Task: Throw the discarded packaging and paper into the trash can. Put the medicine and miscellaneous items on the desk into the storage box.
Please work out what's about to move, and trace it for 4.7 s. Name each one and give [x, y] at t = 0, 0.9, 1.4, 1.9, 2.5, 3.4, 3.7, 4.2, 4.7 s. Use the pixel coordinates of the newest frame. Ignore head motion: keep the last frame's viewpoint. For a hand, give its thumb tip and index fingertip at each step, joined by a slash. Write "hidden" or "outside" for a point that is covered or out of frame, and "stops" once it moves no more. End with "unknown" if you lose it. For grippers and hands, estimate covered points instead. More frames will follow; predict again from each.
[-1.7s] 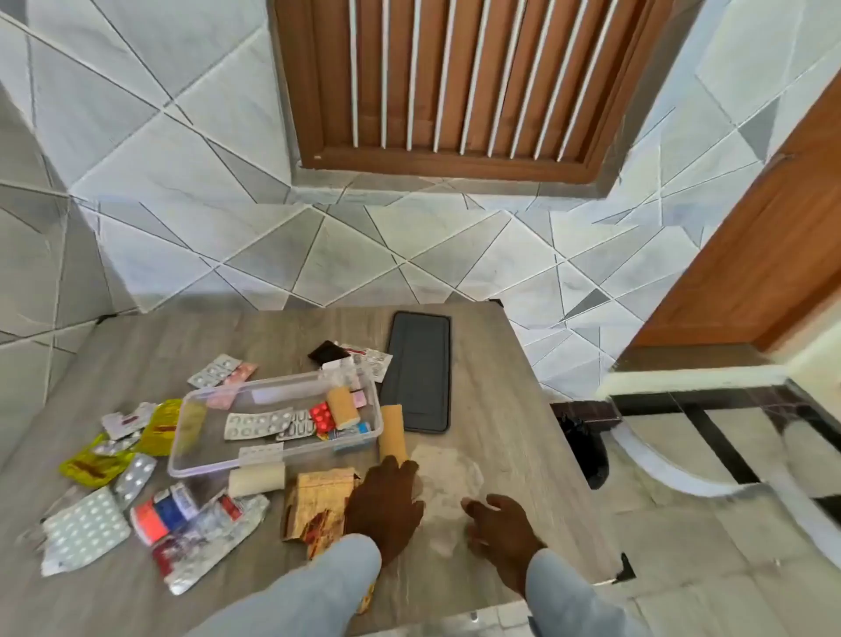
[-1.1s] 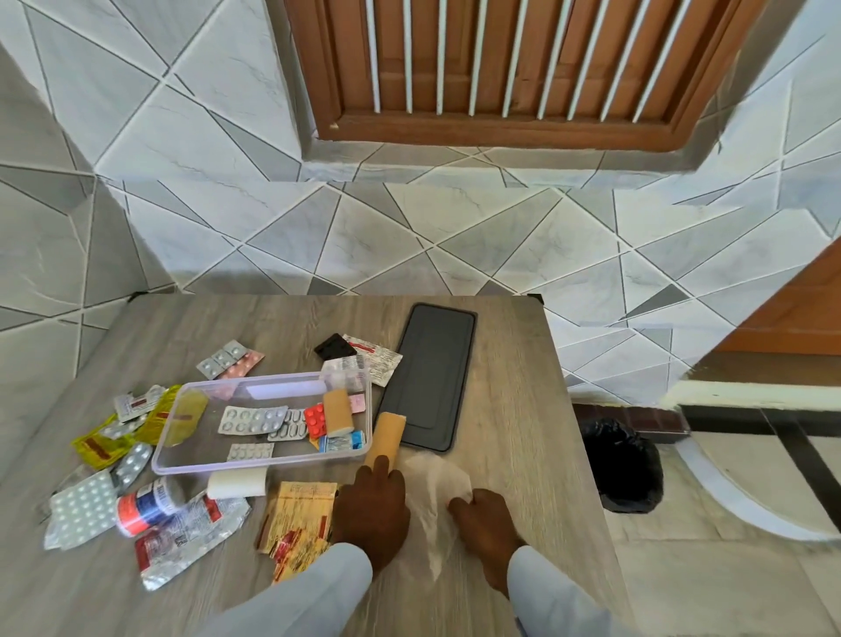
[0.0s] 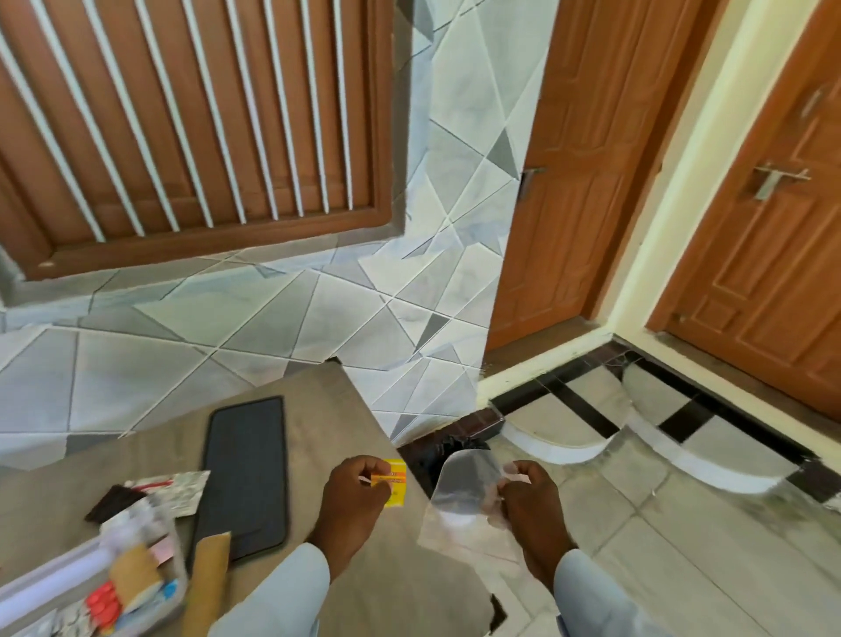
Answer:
clear plastic bag: [468, 507] [515, 413] [487, 439] [471, 477] [459, 502] [459, 502] [459, 502] hidden hidden
small yellow wrapper: [390, 482] [479, 387] [450, 412] [446, 457] hidden hidden hidden hidden hidden
left hand: [385, 488]/[394, 474] [480, 384]/[484, 384] [461, 413]/[463, 419] [458, 451]/[448, 462] [459, 450]/[451, 454] [430, 266]/[428, 262] [411, 268]/[403, 261] outside outside
right hand: [505, 484]/[497, 474] [533, 381]/[531, 385] [495, 403]/[492, 409] [473, 450]/[471, 456] [467, 441]/[465, 447] [455, 265]/[452, 255] [463, 254]/[454, 235] [159, 373]/[148, 316] outside

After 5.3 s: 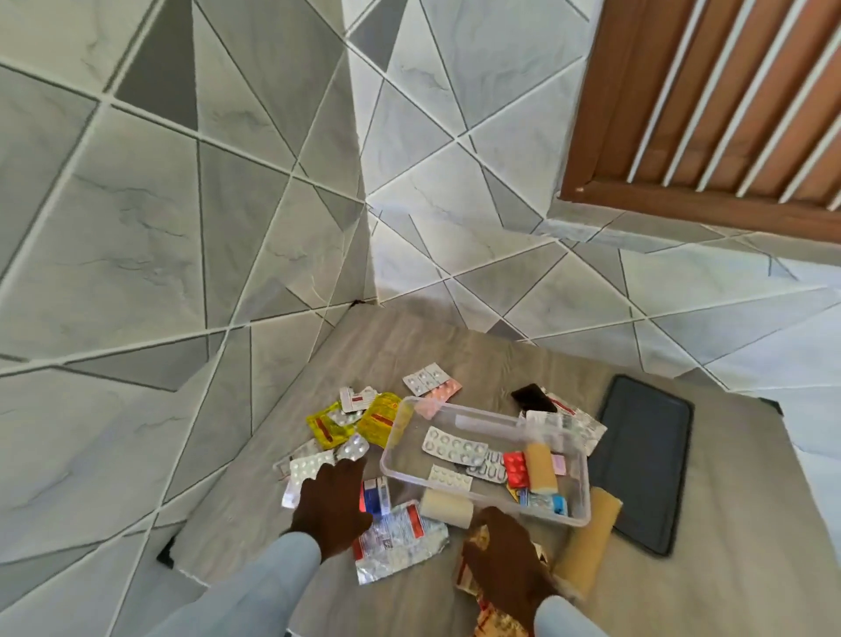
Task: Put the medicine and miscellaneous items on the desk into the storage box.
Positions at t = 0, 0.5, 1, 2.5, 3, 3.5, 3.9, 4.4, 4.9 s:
red and blue tape roll: [374, 496] [373, 494] [350, 478] [415, 457] stops
white gauze roll: [447, 508] [436, 509] [432, 526] [428, 431] stops
long tan bandage roll: [587, 542] [587, 542] [587, 542] [587, 542] [587, 542] [587, 542] [587, 542] [594, 544] [508, 454]
left hand: [373, 514]/[364, 452] [361, 509]/[374, 465] [341, 499]/[354, 458] [391, 461]/[391, 447] [386, 450]/[391, 440] [465, 489]/[469, 492] [521, 501]/[524, 497] [510, 500]/[514, 490] [415, 429]/[427, 426]
right hand: [464, 535]/[472, 508] [440, 534]/[439, 523] [441, 526]/[450, 531] [440, 443]/[437, 433] [464, 446]/[464, 430] [570, 555]/[572, 546] [585, 549]/[618, 556] [591, 533]/[604, 543] [529, 467]/[521, 440]

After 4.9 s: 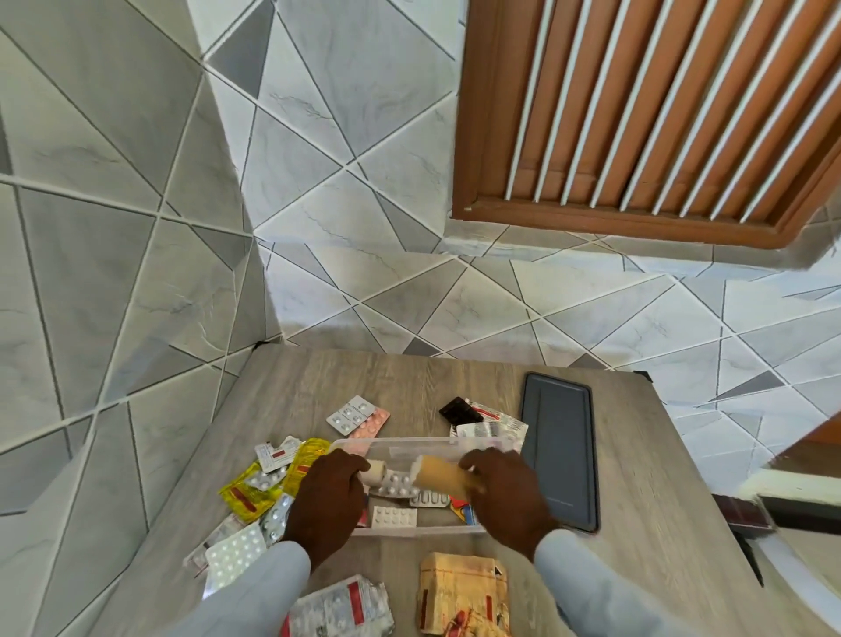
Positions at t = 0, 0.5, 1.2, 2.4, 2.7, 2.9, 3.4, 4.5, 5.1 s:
long tan bandage roll: [449, 477] [406, 514] [421, 514] stops
silver foil medicine strip with red stripe: [339, 609] [339, 609] [365, 610] [402, 470] [446, 477] [482, 479] [481, 478] hidden hidden
gold and red foil medicine strip: [473, 625] [473, 625] outside [466, 489] [489, 495] stops
tan paper packet bundle: [464, 592] [464, 592] [464, 592] [464, 592] [464, 592] [464, 592] [455, 601] [453, 472] [453, 472]
left hand: [352, 477]/[365, 470] [336, 485]/[354, 476] [383, 630]/[382, 566] [397, 494]/[402, 438] [437, 500]/[445, 450] [471, 502]/[480, 456] [466, 467]/[465, 447] [252, 567]/[234, 496] [234, 573]/[208, 539]
right hand: [472, 486]/[460, 461] [436, 506]/[419, 489] outside/[510, 595] [503, 486]/[506, 485] [517, 510]/[518, 525] [480, 573]/[500, 569] [465, 590]/[477, 567] [324, 462]/[325, 438] [266, 556]/[260, 511]

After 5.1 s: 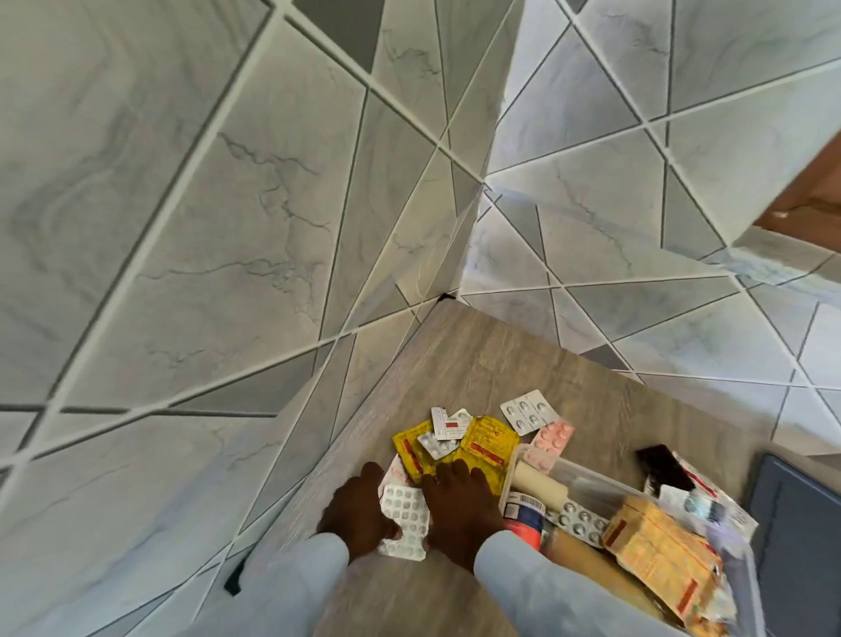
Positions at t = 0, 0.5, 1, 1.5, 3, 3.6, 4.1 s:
large white blister pack with a red-marked strip: [403, 520] [406, 523] [386, 532] [367, 514] [625, 581] [623, 580] [565, 513]
silver ten-pill blister pack: hidden hidden [417, 532] [419, 511] [704, 589] [686, 601] [716, 572]
left hand: [403, 535]/[382, 486] [405, 517]/[394, 502] [380, 522]/[382, 503] [364, 507]/[367, 482] [608, 562]/[630, 541] [608, 564]/[622, 550] [583, 493]/[589, 471]
right hand: [429, 530]/[429, 480] [427, 537]/[420, 477] [437, 536]/[430, 491] [421, 511]/[428, 504] [768, 603]/[747, 598] [725, 609]/[706, 588] [759, 581]/[755, 579]

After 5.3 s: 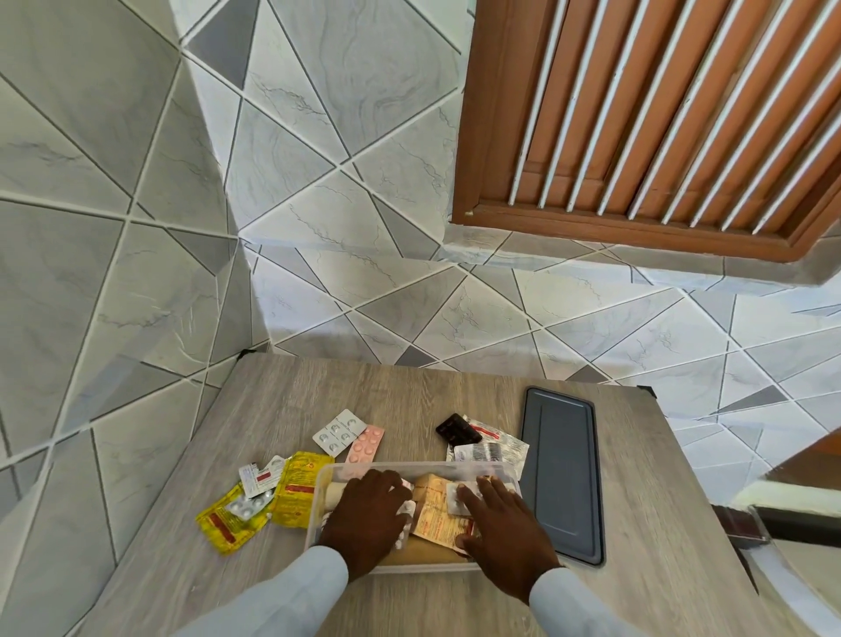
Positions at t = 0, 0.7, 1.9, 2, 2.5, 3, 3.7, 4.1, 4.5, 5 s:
large white blister pack with a red-marked strip: [402, 517] [375, 514] stops
yellow foil strip with small blister packs: [240, 510] [248, 503] [237, 534] [234, 543] [198, 527] [365, 490] [431, 524] [434, 522] [413, 515] [413, 515]
yellow foil strip with red stripe: [301, 489] [301, 489] [271, 500] [270, 508] [244, 500] [411, 480] [470, 521] [462, 519] stops
left hand: [405, 514]/[410, 501] [247, 499]/[223, 469] [239, 499]/[243, 482] [234, 503]/[246, 485] [220, 499]/[229, 463] [392, 469]/[399, 439] [449, 500]/[441, 473] [437, 528]/[445, 482] [413, 560]/[441, 503] [399, 550]/[420, 524]
right hand: [455, 530]/[459, 480] [304, 457]/[323, 430] [264, 481]/[267, 449] [256, 498]/[258, 451] [232, 477]/[247, 459] [414, 451]/[420, 452] [490, 508]/[504, 481] [462, 539]/[474, 489] [449, 538]/[477, 504] [444, 543]/[471, 496]

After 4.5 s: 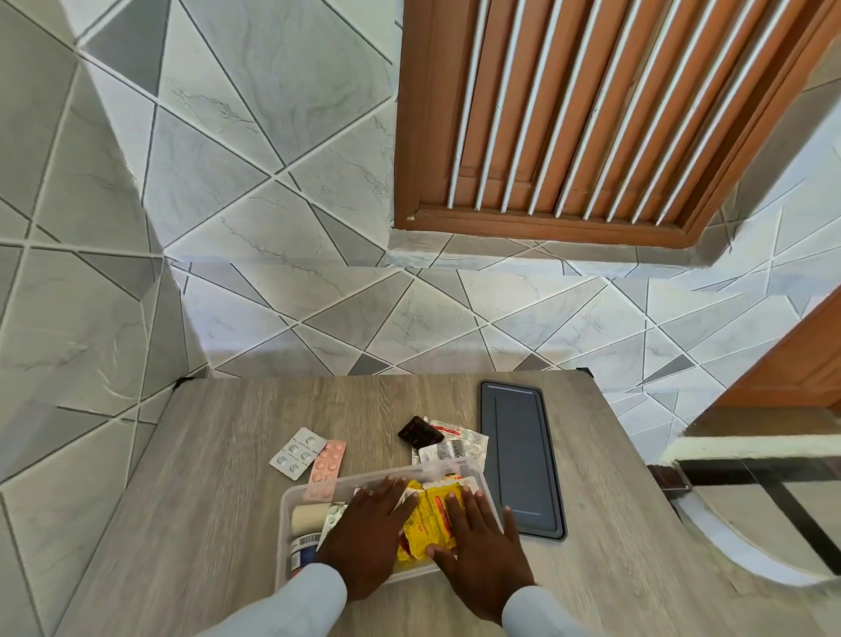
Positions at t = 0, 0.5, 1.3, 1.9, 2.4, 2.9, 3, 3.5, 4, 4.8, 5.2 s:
white and pink blister packs: [309, 458] [309, 458] [325, 452] [337, 453] [352, 453] [355, 457] [355, 456] [356, 444] [339, 398] [333, 525] hidden
black blister pack with silver foil strips: [443, 441] [443, 441] [432, 439] [414, 445] [410, 451] [402, 450] [401, 449] [402, 432] [404, 395] [413, 501] [381, 516]
left hand: [392, 569]/[412, 507] [377, 562]/[395, 532] [334, 467]/[303, 427] [353, 460]/[315, 429] [366, 465]/[327, 435] [364, 453]/[334, 429] [364, 448]/[338, 433] [359, 428]/[361, 427] [344, 390]/[343, 381] [324, 512]/[320, 471] [337, 491]/[346, 477]
right hand: [426, 540]/[447, 502] [423, 546]/[442, 495] [427, 452]/[441, 410] [422, 455]/[431, 432] [415, 455]/[423, 433] [407, 454]/[413, 430] [406, 454]/[411, 429] [401, 433]/[407, 413] [400, 396]/[410, 379] [409, 503]/[413, 463] [378, 515]/[382, 482]

